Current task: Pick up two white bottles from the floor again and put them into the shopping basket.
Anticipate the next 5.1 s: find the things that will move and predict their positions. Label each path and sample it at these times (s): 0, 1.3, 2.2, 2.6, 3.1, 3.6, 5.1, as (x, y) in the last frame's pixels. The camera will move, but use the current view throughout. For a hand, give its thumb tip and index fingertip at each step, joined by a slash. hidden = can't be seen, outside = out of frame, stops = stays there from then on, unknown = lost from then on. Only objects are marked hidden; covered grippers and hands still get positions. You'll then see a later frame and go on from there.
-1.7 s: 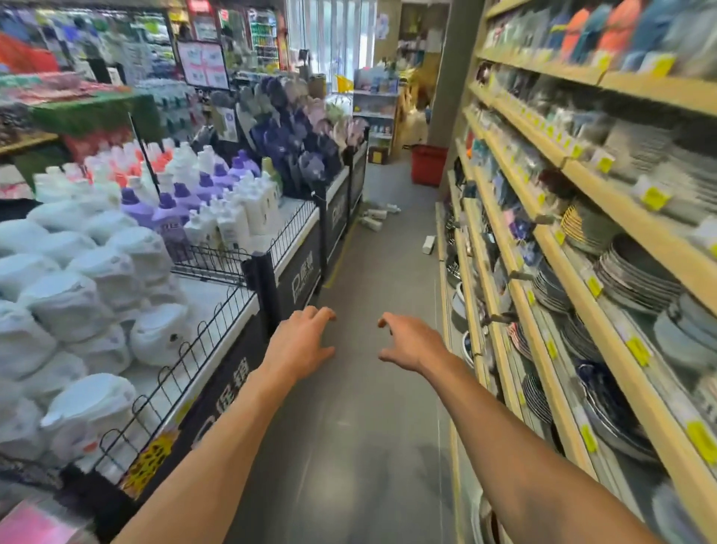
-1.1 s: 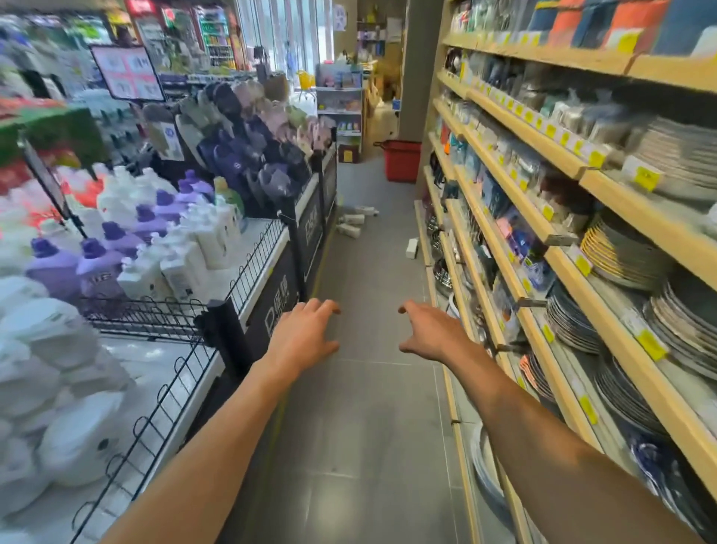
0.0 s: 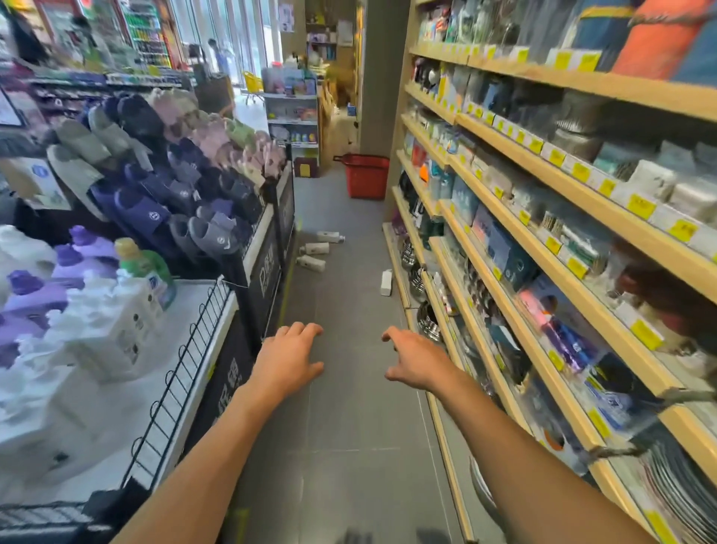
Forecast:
left hand: (324, 361)/(319, 327) (314, 241)/(313, 224) (344, 197)/(342, 185) (336, 185)/(335, 175) (335, 173)/(334, 164) (343, 170)/(341, 162) (341, 145)/(336, 142)
right hand: (384, 372)/(383, 336) (348, 245)/(350, 228) (378, 203)/(377, 195) (376, 191)/(376, 183) (375, 179)/(377, 174) (380, 171)/(381, 167) (373, 154)/(375, 150)

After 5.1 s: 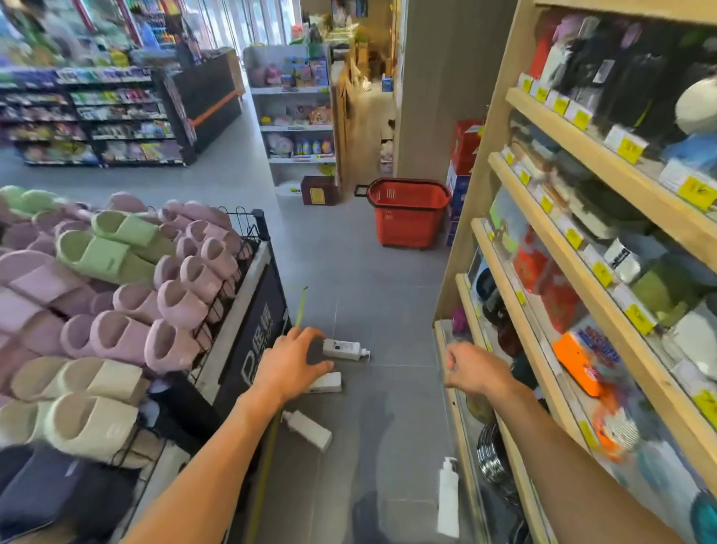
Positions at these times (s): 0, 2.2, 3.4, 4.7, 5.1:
white pump bottle: (309, 430) (306, 423) (241, 285) hidden hidden
white pump bottle: (448, 500) (440, 485) (357, 252) hidden hidden
left hand: (334, 361)/(321, 334) (322, 413)/(308, 419) (262, 279)/(219, 266) unknown
right hand: (445, 381)/(453, 372) (426, 481)/(450, 485) (349, 254)/(369, 240) unknown

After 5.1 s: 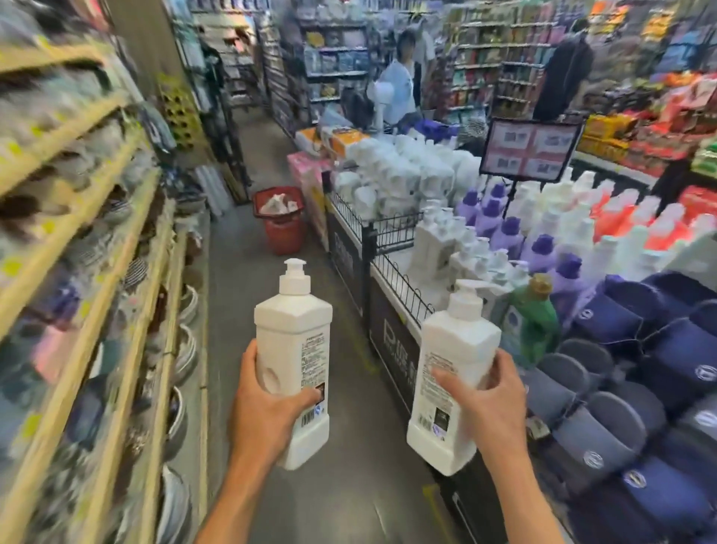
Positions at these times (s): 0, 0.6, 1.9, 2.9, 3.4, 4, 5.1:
white pump bottle: (295, 370) (225, 310) (182, 213) (180, 164) (195, 155) (192, 141) (191, 124)
white pump bottle: (453, 385) (345, 310) (265, 209) (244, 172) (247, 159) (234, 144) (226, 130)
left hand: (321, 395)/(270, 340) (252, 327)/(200, 290) (200, 223)/(164, 202) (193, 176)/(170, 155) (205, 160)/(180, 147) (202, 147)/(183, 133) (200, 131)/(183, 117)
right hand: (432, 378)/(469, 351) (329, 309)/(354, 288) (256, 210)/(270, 196) (238, 172)/(249, 162) (241, 158)/(252, 150) (228, 143)/(239, 135) (221, 131)/(228, 122)

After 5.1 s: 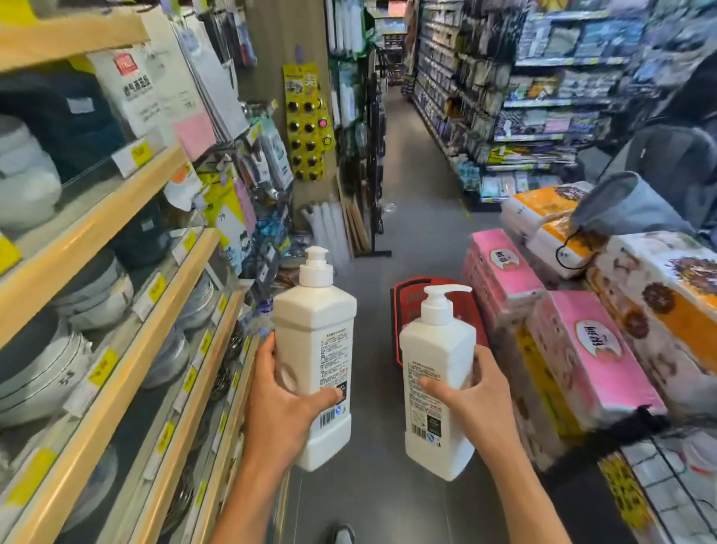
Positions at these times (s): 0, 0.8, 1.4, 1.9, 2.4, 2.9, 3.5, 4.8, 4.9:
white pump bottle: (315, 366) (339, 234) (384, 199) (406, 168) (420, 203) (433, 285) (442, 301) (437, 252) (437, 252)
white pump bottle: (438, 390) (417, 265) (445, 227) (451, 207) (461, 251) (449, 345) (435, 350) (439, 268) (439, 268)
left hand: (342, 399)/(290, 332) (354, 258)/(324, 217) (394, 220)/(372, 184) (410, 192)/(400, 159) (425, 212)/(416, 198) (433, 287)/(434, 277) (433, 298)/(440, 290) (467, 234)/(484, 225) (477, 226)/(495, 218)
right hand: (416, 382)/(450, 349) (403, 257)/(429, 241) (435, 217)/(456, 205) (441, 198)/(465, 188) (455, 234)/(476, 236) (455, 321)/(465, 335) (447, 335)/(445, 338) (485, 243)/(495, 255) (489, 235)/(506, 251)

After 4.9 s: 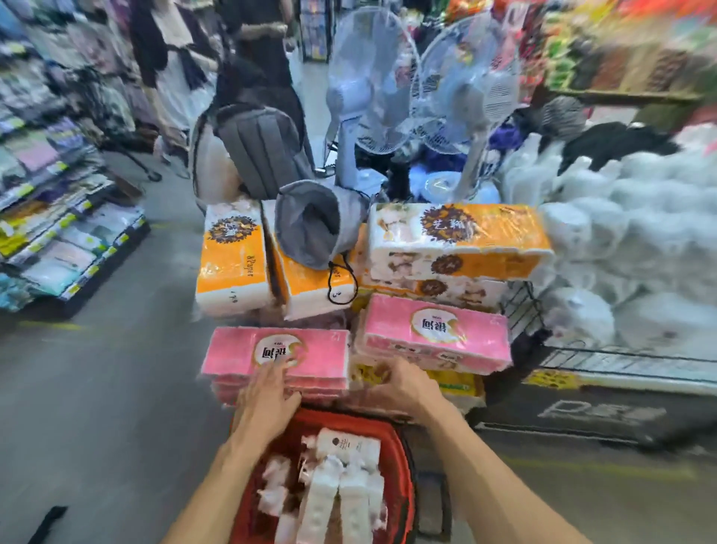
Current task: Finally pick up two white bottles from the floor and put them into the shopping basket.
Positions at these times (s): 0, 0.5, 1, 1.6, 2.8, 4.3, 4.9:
left hand: (296, 395)/(292, 357) (506, 379)/(509, 333) outside outside outside outside outside
right hand: (352, 392)/(371, 374) (592, 431)/(598, 409) outside outside outside outside outside

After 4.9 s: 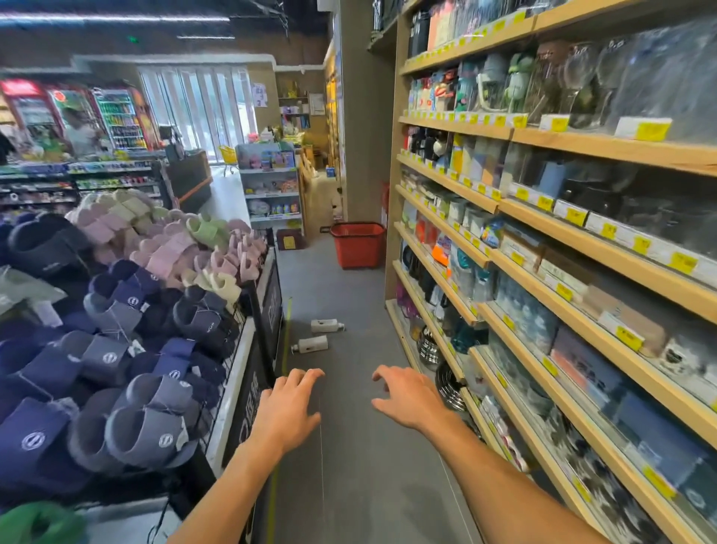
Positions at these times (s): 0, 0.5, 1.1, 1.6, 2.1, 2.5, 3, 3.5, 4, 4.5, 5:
left hand: (321, 409)/(321, 368) (320, 338)/(320, 309) (311, 285)/(310, 264) (307, 258)/(307, 241) (319, 238)/(319, 225) (314, 232)/(313, 220) (302, 222)/(302, 212) (301, 215)/(301, 206) (302, 225)/(300, 220) (308, 282)/(303, 280) (313, 344)/(310, 338)
right hand: (371, 396)/(373, 374) (366, 328)/(366, 314) (346, 283)/(346, 273) (333, 254)/(335, 248) (339, 236)/(340, 231) (335, 228)/(336, 223) (324, 220)/(326, 216) (320, 214)/(321, 211) (320, 227)/(321, 227) (325, 279)/(326, 279) (324, 325)/(323, 319)

